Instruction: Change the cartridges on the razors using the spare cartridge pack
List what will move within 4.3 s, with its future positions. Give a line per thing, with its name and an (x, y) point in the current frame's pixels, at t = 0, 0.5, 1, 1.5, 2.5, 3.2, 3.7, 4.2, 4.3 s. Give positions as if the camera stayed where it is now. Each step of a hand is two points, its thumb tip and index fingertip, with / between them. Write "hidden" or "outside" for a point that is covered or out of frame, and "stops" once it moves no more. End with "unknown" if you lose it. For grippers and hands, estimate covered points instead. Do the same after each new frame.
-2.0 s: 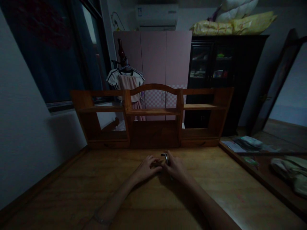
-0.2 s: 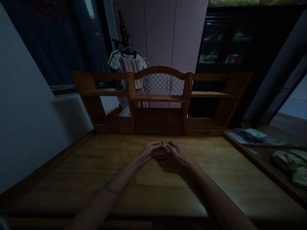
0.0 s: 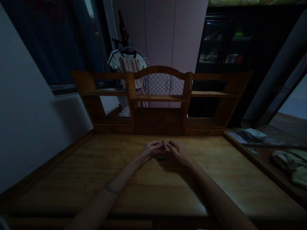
razor handle: (167, 146) (167, 147) (167, 146) (178, 140) (177, 143) (179, 139) (176, 140) (173, 139) (173, 139)
dark razor cartridge: (163, 144) (162, 145) (162, 145) (161, 145) (162, 157) stops
white toothbrush: hidden hidden hidden hidden hidden (149, 154) (153, 134) (158, 137) (158, 137)
left hand: (162, 144)/(165, 145) (162, 145)/(163, 144) (162, 146)/(164, 144) (160, 146)/(161, 144) (163, 156)/(162, 151) (147, 160)/(144, 156) (151, 139)/(152, 135) (154, 143)/(156, 137) (154, 143)/(156, 137)
right hand: (169, 145)/(168, 148) (168, 146)/(168, 149) (170, 144)/(169, 148) (179, 138)/(178, 142) (178, 141)/(175, 145) (178, 143)/(177, 139) (176, 142)/(174, 139) (174, 141)/(173, 141) (174, 141)/(173, 141)

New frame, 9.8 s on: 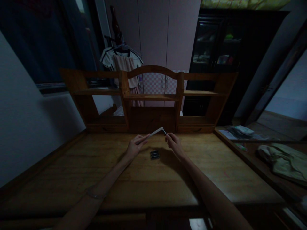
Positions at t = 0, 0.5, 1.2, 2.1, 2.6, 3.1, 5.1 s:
white toothbrush: (153, 134) (154, 134) (145, 129) (150, 133) (152, 136) (147, 136) (151, 134)

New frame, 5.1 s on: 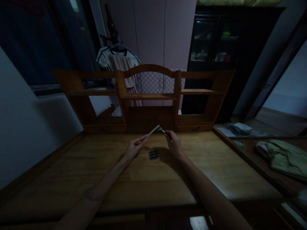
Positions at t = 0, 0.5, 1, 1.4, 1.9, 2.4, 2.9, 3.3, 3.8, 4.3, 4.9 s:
razor handle: (166, 133) (167, 131) (167, 134) (166, 132) (166, 133) (166, 133) (166, 137) (164, 139) stops
right hand: (167, 135)/(165, 133) (168, 134)/(167, 132) (168, 135)/(166, 133) (168, 135)/(166, 132) (168, 135)/(165, 134) (167, 136)/(165, 134) (167, 135)/(165, 136) (165, 136)/(162, 137) (166, 136)/(164, 138) stops

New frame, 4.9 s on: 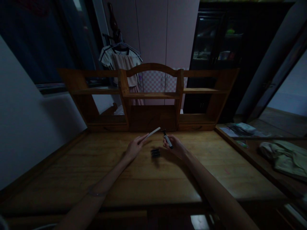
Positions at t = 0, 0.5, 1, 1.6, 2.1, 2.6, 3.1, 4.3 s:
white toothbrush: (150, 134) (152, 133) (153, 134) (155, 137) stops
left hand: (146, 140)/(148, 133) (148, 140)/(150, 134) (148, 141)/(150, 134) (150, 143)/(153, 137) (149, 142)/(152, 136) stops
right hand: (168, 137)/(166, 138) (167, 137)/(165, 139) (167, 137)/(165, 139) (166, 140)/(166, 143) (166, 137)/(161, 140) (163, 141)/(160, 138) (167, 135)/(163, 140) (163, 139)/(165, 143)

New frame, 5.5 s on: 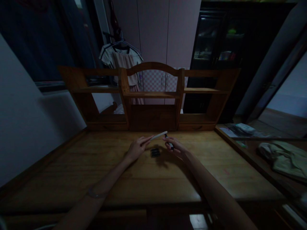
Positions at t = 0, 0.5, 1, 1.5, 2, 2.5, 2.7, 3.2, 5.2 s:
razor handle: (169, 143) (169, 142) (169, 143) (170, 142) (168, 143) (169, 144) (168, 143) (167, 143) (169, 133)
white toothbrush: (155, 137) (153, 134) (149, 133) (151, 132) (151, 131) (156, 137) (152, 134) (151, 133) (154, 134)
right hand: (164, 138)/(166, 141) (165, 139)/(166, 141) (165, 139)/(164, 141) (165, 139)/(165, 142) (164, 140)/(163, 141) (163, 140)/(163, 141) (163, 141)/(163, 142) (163, 141)/(162, 142) (168, 135)/(170, 135)

